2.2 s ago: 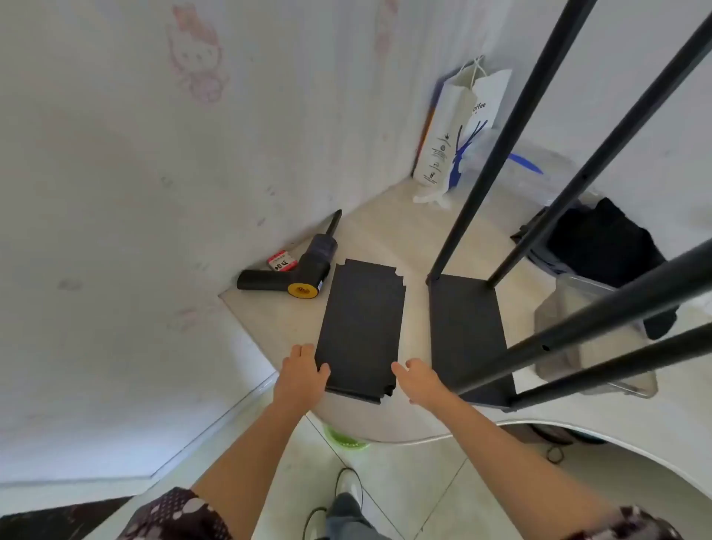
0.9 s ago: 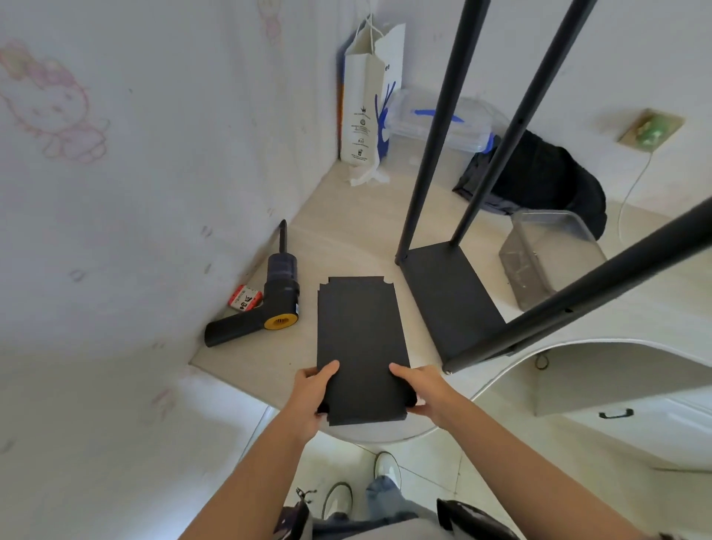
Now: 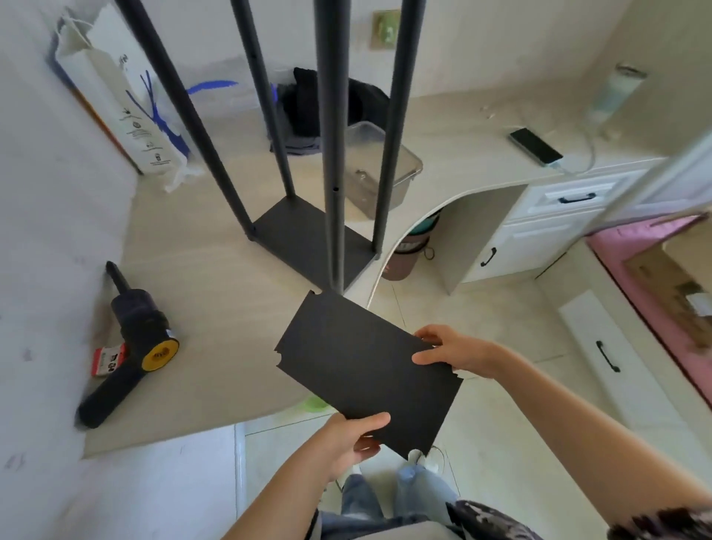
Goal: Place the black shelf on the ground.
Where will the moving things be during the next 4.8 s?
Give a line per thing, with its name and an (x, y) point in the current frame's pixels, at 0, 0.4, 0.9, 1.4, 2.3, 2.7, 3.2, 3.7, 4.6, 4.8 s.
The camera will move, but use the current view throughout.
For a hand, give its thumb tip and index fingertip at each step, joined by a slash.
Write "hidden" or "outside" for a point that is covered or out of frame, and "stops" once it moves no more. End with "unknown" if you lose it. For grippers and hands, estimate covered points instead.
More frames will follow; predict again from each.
black notched shelf panel: (367, 372) (501, 374) (666, 389) outside (613, 483) (552, 454) (534, 436) (532, 434) (560, 429) (560, 429)
left hand: (390, 420)/(379, 412) (509, 426)/(490, 418) (648, 429)/(620, 416) outside/(693, 418) (590, 478)/(583, 474) (537, 452)/(527, 439) (516, 436)/(513, 419) (515, 432)/(507, 420) (567, 411)/(568, 403) (583, 407)/(585, 398)
right hand: (410, 356)/(411, 341) (555, 382)/(547, 368) outside/(711, 422) outside (629, 513)/(624, 518) (564, 480)/(558, 478) (539, 466)/(536, 459) (537, 461)/(535, 459) (612, 418)/(604, 410) (635, 403)/(624, 394)

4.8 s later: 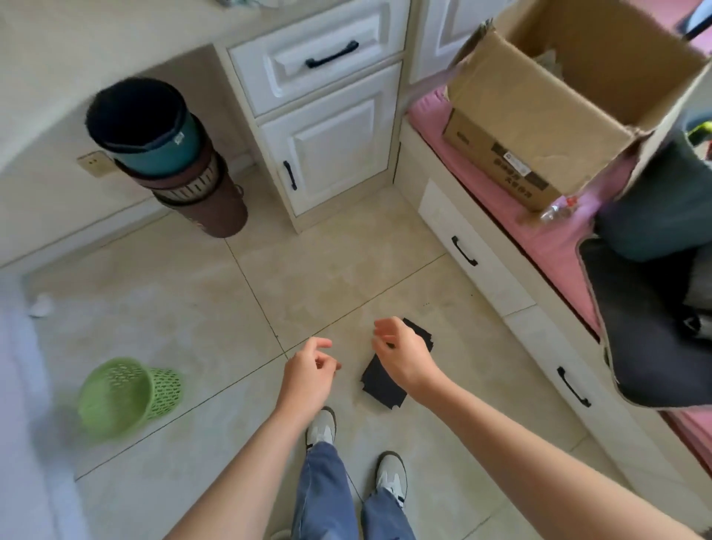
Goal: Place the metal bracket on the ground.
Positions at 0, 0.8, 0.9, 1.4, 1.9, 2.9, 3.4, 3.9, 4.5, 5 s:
black four-post metal bracket: outside outside outside outside outside outside outside (202, 479) (512, 529) (524, 473)
left hand: (324, 361)/(331, 346) outside outside unknown
right hand: (378, 337)/(376, 323) outside outside unknown

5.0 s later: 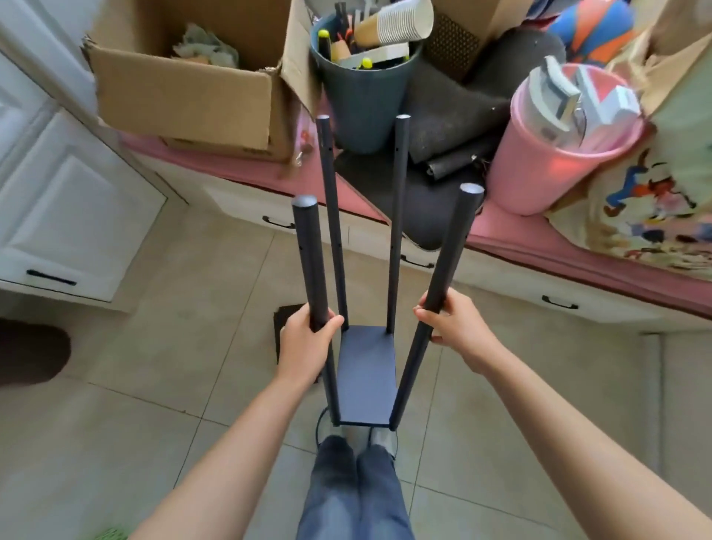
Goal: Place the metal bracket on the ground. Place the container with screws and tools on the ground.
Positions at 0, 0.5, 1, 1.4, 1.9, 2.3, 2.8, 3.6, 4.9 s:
black four-post metal bracket: (367, 367) (387, 358) (387, 357) (383, 360) (384, 348) stops
left hand: (340, 317)/(334, 324) (371, 351)/(371, 341) (377, 370)/(376, 365) (364, 389)/(367, 379) (371, 402)/(367, 389) (371, 426)/(368, 407) (328, 454)/(335, 441) outside outside
right hand: (416, 307)/(420, 303) (438, 357)/(434, 343) (436, 387)/(432, 374) (427, 396)/(422, 385) (426, 402)/(429, 388) (440, 429)/(446, 408) (412, 437)/(411, 415) outside outside

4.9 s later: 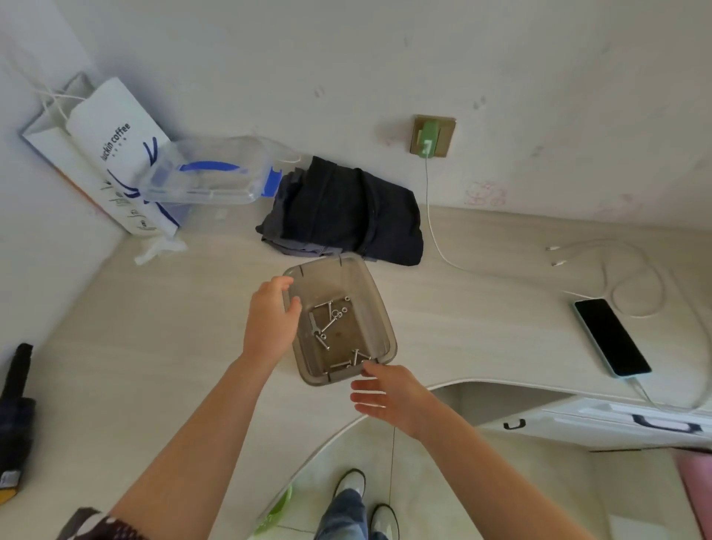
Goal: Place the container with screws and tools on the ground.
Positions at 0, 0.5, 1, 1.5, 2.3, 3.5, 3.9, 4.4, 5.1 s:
translucent gray container of screws and tools: (338, 318) (339, 308) (426, 366) outside hidden hidden hidden outside outside
left hand: (293, 297)/(289, 281) (322, 265)/(315, 255) (385, 310)/(380, 309) outside unknown
right hand: (361, 366)/(356, 378) (368, 355)/(358, 366) (467, 420)/(469, 421) outside unknown

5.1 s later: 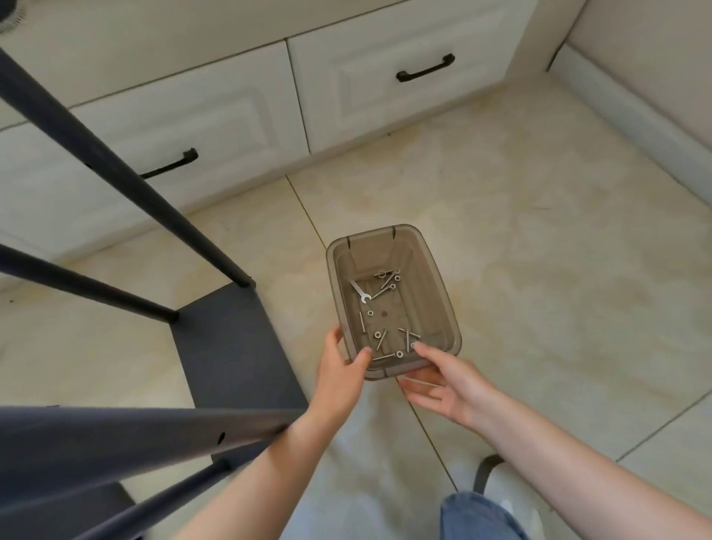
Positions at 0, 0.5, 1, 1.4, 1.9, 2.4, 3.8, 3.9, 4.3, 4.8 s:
black four-post metal bracket: (234, 356) (234, 356) (234, 356) (232, 362) (235, 368) (254, 360) (237, 408) (243, 413) (237, 433) (229, 430)
translucent gray container of screws and tools: (392, 299) (403, 292) stops
left hand: (367, 349)/(349, 324) (373, 357)/(367, 340) (311, 455)/(312, 426) outside outside outside outside unknown
right hand: (408, 349)/(408, 358) (433, 356)/(428, 356) (332, 392)/(319, 380) (186, 466)/(174, 423) (198, 421)/(203, 410) (238, 318)/(261, 335) (215, 419)/(186, 356) (249, 358)/(216, 302) (258, 330)/(230, 254) (263, 354)/(327, 366)

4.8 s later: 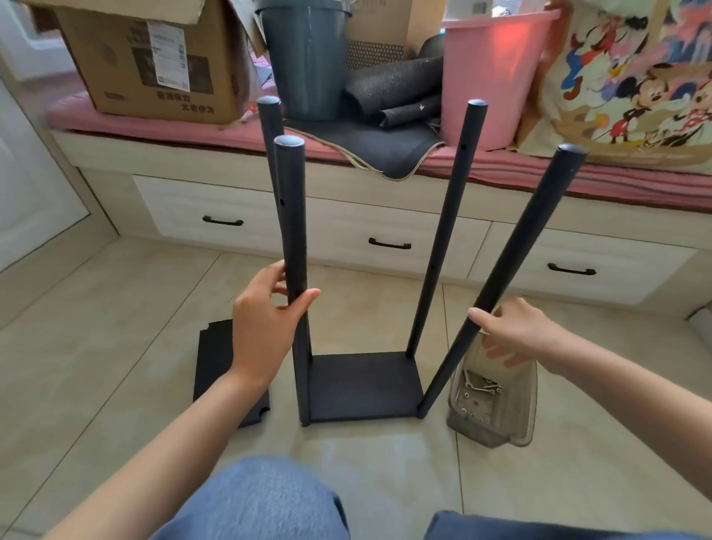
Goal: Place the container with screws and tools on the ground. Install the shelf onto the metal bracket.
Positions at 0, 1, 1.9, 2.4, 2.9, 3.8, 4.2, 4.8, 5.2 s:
black notched shelf panel: (219, 362) (219, 362) (223, 359) (182, 339) (100, 265) (353, 80) (406, 80) (386, 117) (354, 131)
left hand: (315, 290)/(298, 267) (189, 436)/(183, 431) (201, 407)/(197, 407) (159, 371)/(165, 366) outside/(14, 277) (208, 85)/(193, 82) (254, 52)/(266, 84) (239, 105)/(253, 117) (194, 111)/(219, 119)
right hand: (467, 310)/(479, 333) (251, 425)/(257, 438) (240, 393)/(247, 391) (222, 364)/(237, 340) (188, 282)/(196, 237) (526, 45)/(518, 70) (542, 65)/(540, 83) (512, 98)/(510, 116) (495, 114)/(488, 127)

